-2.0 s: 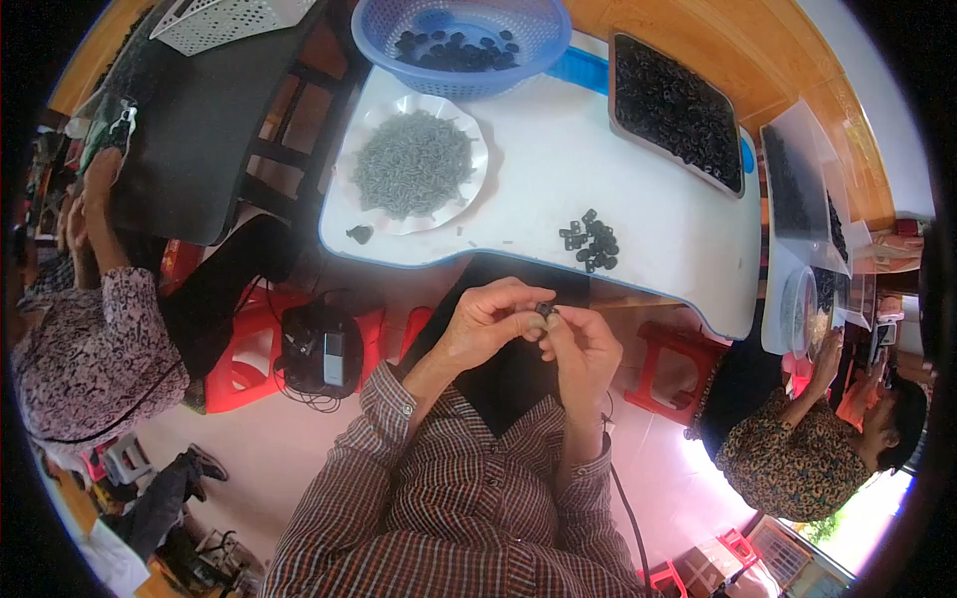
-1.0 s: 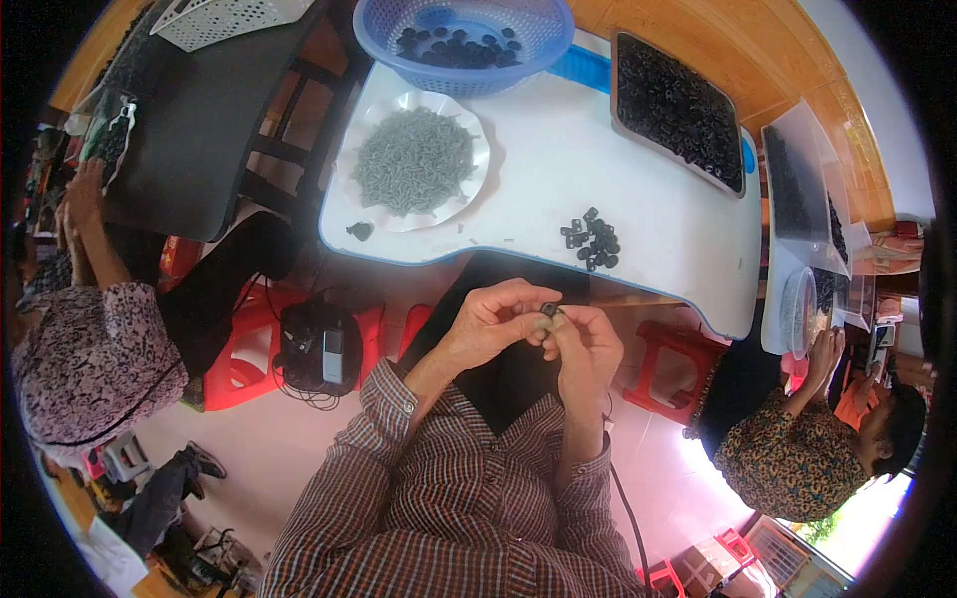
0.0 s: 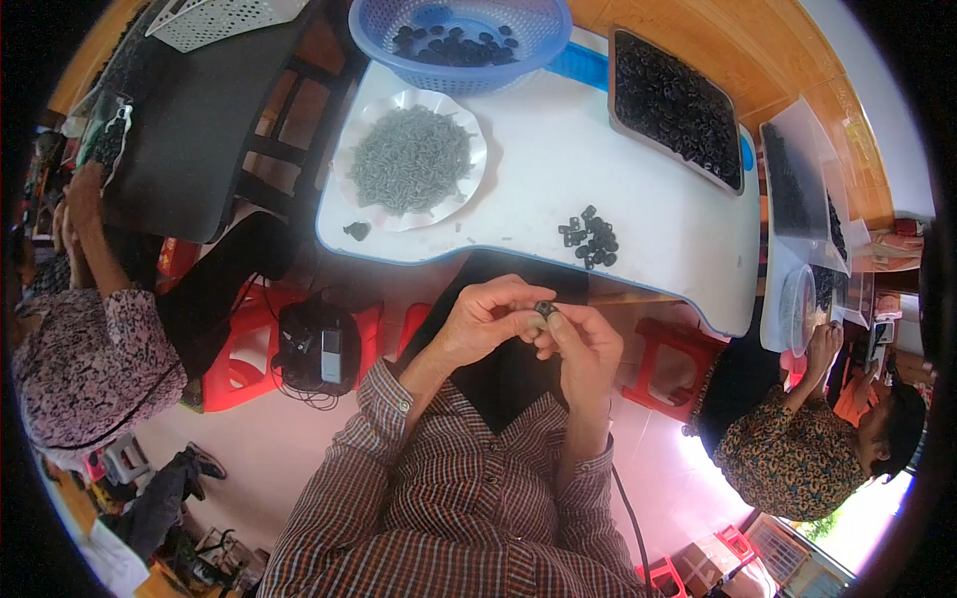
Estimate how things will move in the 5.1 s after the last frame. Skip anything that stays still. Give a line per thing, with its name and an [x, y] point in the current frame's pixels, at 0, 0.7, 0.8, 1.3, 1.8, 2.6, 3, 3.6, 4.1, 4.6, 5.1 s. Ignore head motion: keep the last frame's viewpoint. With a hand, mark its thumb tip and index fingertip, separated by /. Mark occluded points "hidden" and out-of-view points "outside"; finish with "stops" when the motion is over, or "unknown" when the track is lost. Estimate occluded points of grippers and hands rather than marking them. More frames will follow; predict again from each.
left hand: [534, 315]/[550, 294] [536, 321]/[550, 300] [535, 320]/[549, 299] [535, 329]/[550, 309] [543, 331]/[556, 307] [543, 316]/[554, 292] [544, 314]/[556, 295] [472, 47]/[461, 41] [578, 251]/[567, 242] [587, 266]/[595, 247] [570, 284]/[570, 276]

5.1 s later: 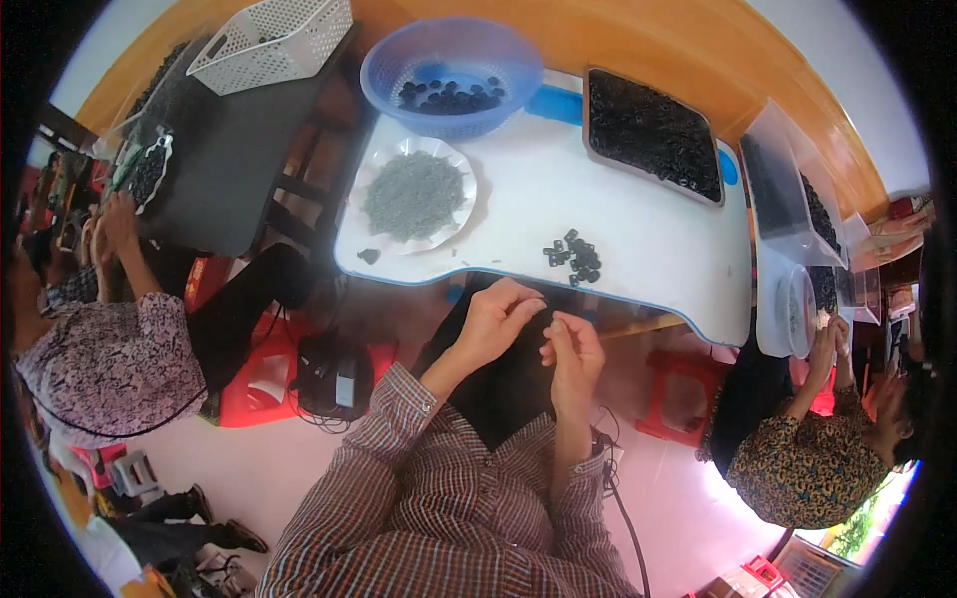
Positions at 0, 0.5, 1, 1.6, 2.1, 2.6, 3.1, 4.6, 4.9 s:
black oval plastic cord lock shell: hidden [529, 320] [525, 317] [519, 308] [516, 290] [513, 274] [510, 258] stops
left hand: [536, 301]/[535, 294] [521, 313]/[528, 318] [511, 310]/[524, 311] [513, 307]/[519, 306] [522, 267]/[519, 260] [519, 268]/[519, 260] [514, 298]/[521, 301] [472, 277]/[480, 259] [470, 279]/[479, 267]
right hand: [560, 322]/[557, 316] [539, 325]/[539, 309] [535, 325]/[537, 312] [529, 314]/[527, 300] [565, 286]/[574, 274] [562, 285]/[557, 282] [532, 301]/[528, 297] [510, 310]/[510, 301] [521, 304]/[520, 298]

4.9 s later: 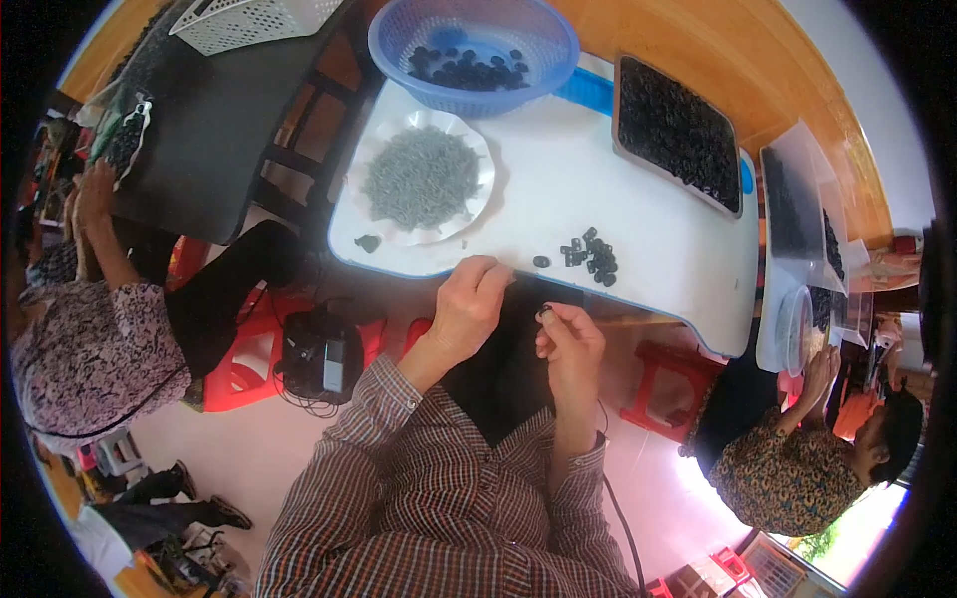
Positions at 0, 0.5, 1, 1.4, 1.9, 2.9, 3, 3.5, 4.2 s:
small black plastic plunger insert: [544, 309] [540, 312] [537, 311] [535, 310] [527, 316] [524, 321] [525, 321] [528, 318] [531, 315]
left hand: [496, 281]/[508, 271] [515, 307]/[520, 303] [517, 313]/[521, 314] stops
right hand: [550, 313]/[548, 305] [546, 316]/[545, 306] [544, 317]/[542, 305] [540, 318]/[541, 307] [533, 324]/[533, 311] [529, 327]/[532, 318] [529, 328]/[532, 318] [532, 326]/[535, 318] [534, 325]/[538, 313]

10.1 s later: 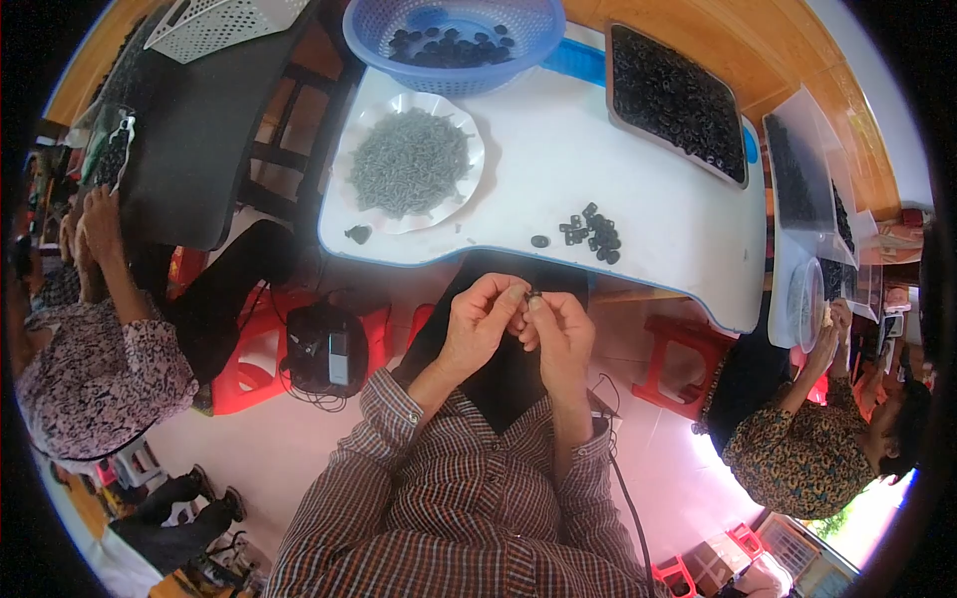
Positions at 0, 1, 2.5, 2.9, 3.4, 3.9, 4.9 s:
black oval plastic cord lock shell: [540, 241] [540, 241] hidden hidden [545, 316] [548, 321] [535, 324]
small black plastic plunger insert: [534, 295] [536, 292] [573, 295] [592, 306] [586, 331] [576, 336] [550, 341]
tiny metal spring: hidden hidden [567, 286] [586, 298] [580, 323] [569, 327] hidden
left hand: [516, 288]/[524, 289] [513, 285]/[528, 288] [536, 271]/[546, 258] [552, 316]/[564, 286] [535, 316]/[551, 313] [541, 337]/[552, 306] [521, 340]/[544, 308]
right hand: [537, 301]/[532, 303] [542, 297]/[533, 304] [580, 296]/[570, 296] [597, 311]/[584, 307] [591, 338]/[579, 331] [579, 344]/[570, 335] [554, 349]/[549, 345]

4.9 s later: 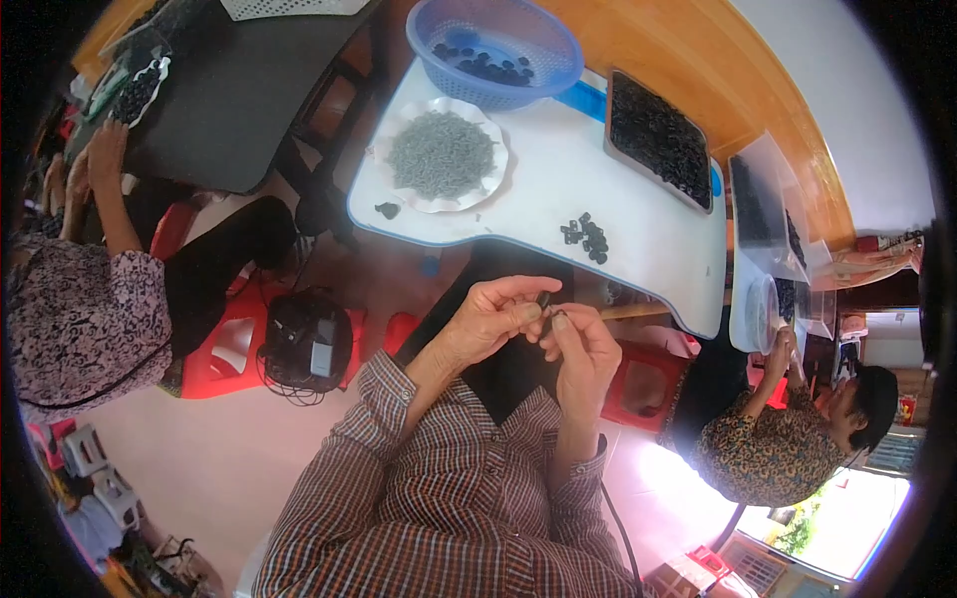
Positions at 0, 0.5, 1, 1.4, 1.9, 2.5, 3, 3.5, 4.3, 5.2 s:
black oval plastic cord lock shell: [543, 300] [543, 303] [548, 312] [549, 315] [545, 314] [544, 316] [544, 321] [543, 329] [544, 334] [543, 323]
left hand: [534, 309]/[554, 284] [538, 314]/[554, 289] [541, 322]/[558, 297] [544, 326]/[560, 302] [543, 326]/[556, 302] [537, 326]/[552, 305] [541, 334]/[555, 312] [539, 339]/[554, 319] [539, 345]/[554, 327] [540, 336]/[552, 314]
right hand: [561, 319]/[556, 316] [561, 320]/[556, 317] [559, 322]/[555, 321] [559, 324]/[553, 323] [556, 322]/[550, 318] [557, 324]/[550, 316] [557, 329]/[551, 329] [555, 335]/[551, 335] [549, 337]/[547, 339] [557, 327]/[548, 332]

